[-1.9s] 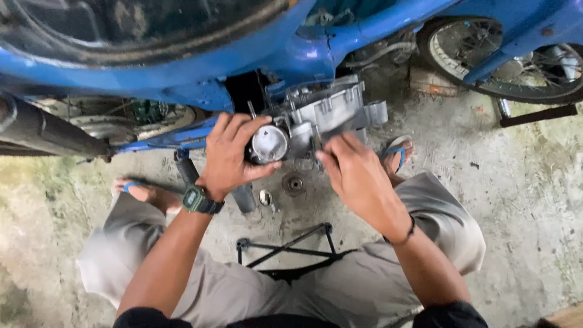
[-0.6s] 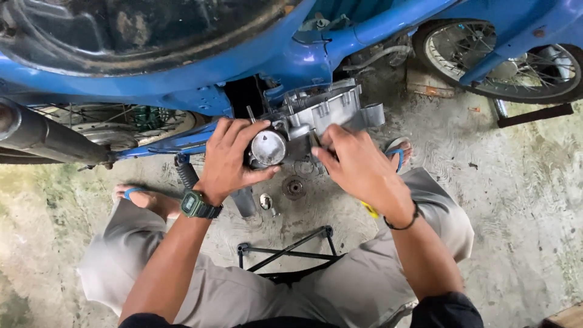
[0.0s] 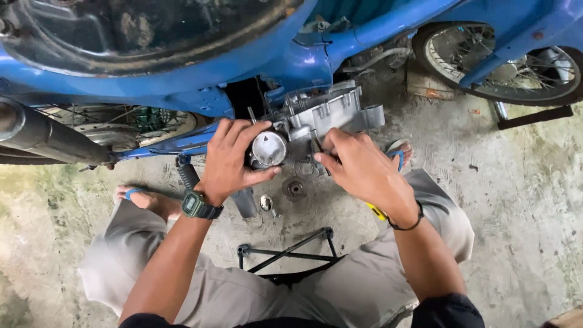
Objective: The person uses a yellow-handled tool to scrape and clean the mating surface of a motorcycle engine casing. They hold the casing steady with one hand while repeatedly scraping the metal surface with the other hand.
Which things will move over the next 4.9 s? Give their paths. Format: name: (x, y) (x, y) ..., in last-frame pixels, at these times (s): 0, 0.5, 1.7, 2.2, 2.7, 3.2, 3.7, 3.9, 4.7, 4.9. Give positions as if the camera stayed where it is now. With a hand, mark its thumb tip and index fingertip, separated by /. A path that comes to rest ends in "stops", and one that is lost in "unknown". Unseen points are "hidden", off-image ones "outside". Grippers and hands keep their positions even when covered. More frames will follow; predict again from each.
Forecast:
left hand: (280, 168)/(268, 123) (280, 166)/(267, 123) (279, 168)/(265, 122) (212, 106)/(222, 98) (228, 134)/(242, 103) (225, 132)/(238, 93) (228, 140)/(239, 99) (225, 148)/(236, 100) (257, 168)/(235, 121) (277, 170)/(260, 121)
right hand: (321, 158)/(329, 156) (316, 144)/(323, 143) (315, 150)/(324, 147) (317, 140)/(324, 139) (324, 159)/(331, 158) (322, 159)/(329, 160) (323, 159)/(329, 157) (319, 153)/(326, 150) (313, 142)/(320, 141) (316, 157)/(326, 154)

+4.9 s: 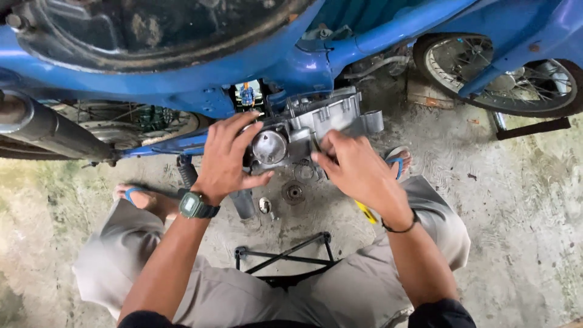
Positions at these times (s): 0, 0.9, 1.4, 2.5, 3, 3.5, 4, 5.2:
yellow-handled wire brush: (343, 179) (341, 180) (346, 182) (335, 175) (337, 180) (338, 178) (335, 173) (325, 179)
right hand: (316, 159)/(326, 156) (312, 156)/(320, 155) (315, 159)/(323, 159) (312, 146)/(317, 146) (311, 154)/(318, 153) (314, 153)/(324, 154) (316, 140)/(321, 145) (299, 155)/(310, 155)

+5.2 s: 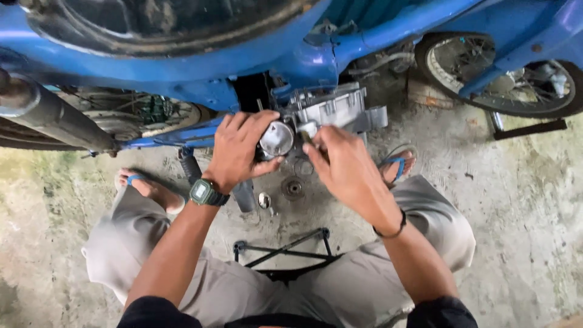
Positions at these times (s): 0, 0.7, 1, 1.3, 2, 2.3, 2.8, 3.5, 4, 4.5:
yellow-handled wire brush: (332, 171) (355, 139) (353, 141) (349, 143) (361, 135) (363, 133) (354, 141) (362, 133) (355, 131) (356, 130)
right hand: (307, 147)/(317, 147) (313, 150)/(320, 154) (313, 147)/(318, 156) (310, 153)/(318, 160) (323, 146)/(327, 150) (327, 142)/(331, 146) (324, 150)/(322, 155) (324, 142)/(330, 145) (319, 143)/(325, 147) (323, 134)/(327, 145)

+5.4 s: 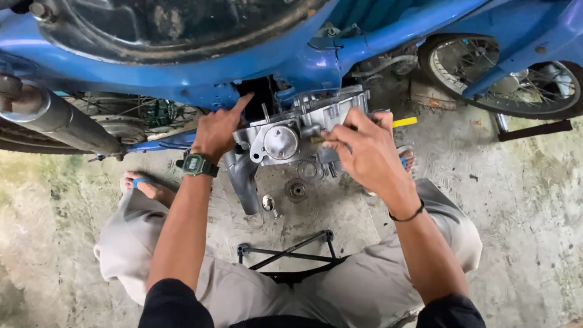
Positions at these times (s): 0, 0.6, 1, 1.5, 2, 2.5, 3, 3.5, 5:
yellow-handled wire brush: (363, 130) (357, 139) (367, 131) (362, 129) (359, 137) (359, 142) (357, 132) stops
left hand: (238, 120)/(247, 96) (242, 128)/(247, 101) (223, 122)/(236, 112) (274, 171)/(260, 125) (286, 166)/(270, 121) (292, 168)/(277, 120) stops
right hand: (323, 142)/(333, 145) (320, 154)/(332, 158) (336, 142)/(340, 146) (328, 141)/(334, 142) (322, 147)/(327, 153) (324, 153)/(331, 161) (316, 139)/(324, 146) (316, 151)/(328, 158) (323, 152)/(331, 157)

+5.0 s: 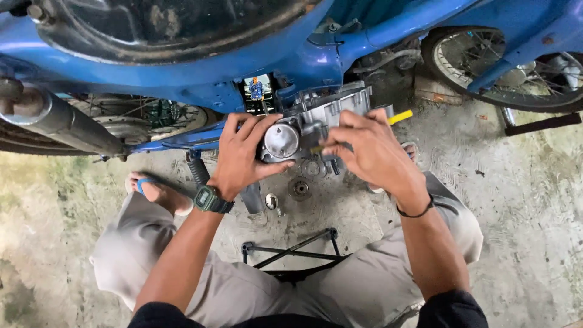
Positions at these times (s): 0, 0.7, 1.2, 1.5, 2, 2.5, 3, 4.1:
right hand: (324, 149)/(332, 154) (315, 144)/(325, 147) (318, 154)/(326, 157) (321, 155)/(331, 155) (326, 141)/(334, 146) (325, 142)/(335, 142) (327, 154)/(336, 153) (321, 158)/(331, 159)

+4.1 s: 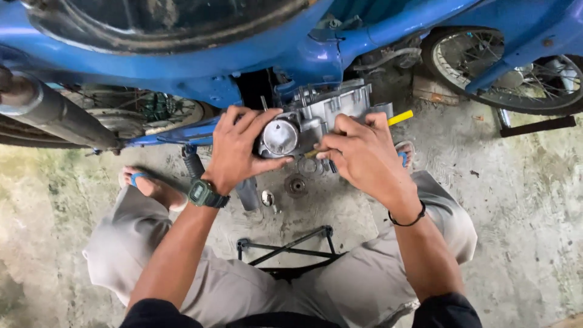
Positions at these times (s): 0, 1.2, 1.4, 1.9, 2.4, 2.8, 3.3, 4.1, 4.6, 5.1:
right hand: (320, 155)/(330, 157) (314, 136)/(324, 141) (317, 152)/(326, 158) (315, 143)/(320, 148) (312, 135)/(322, 140) (309, 146)/(320, 150) (315, 140)/(326, 141) (322, 138)/(328, 141) (313, 141)/(322, 142) (324, 145)/(327, 153)

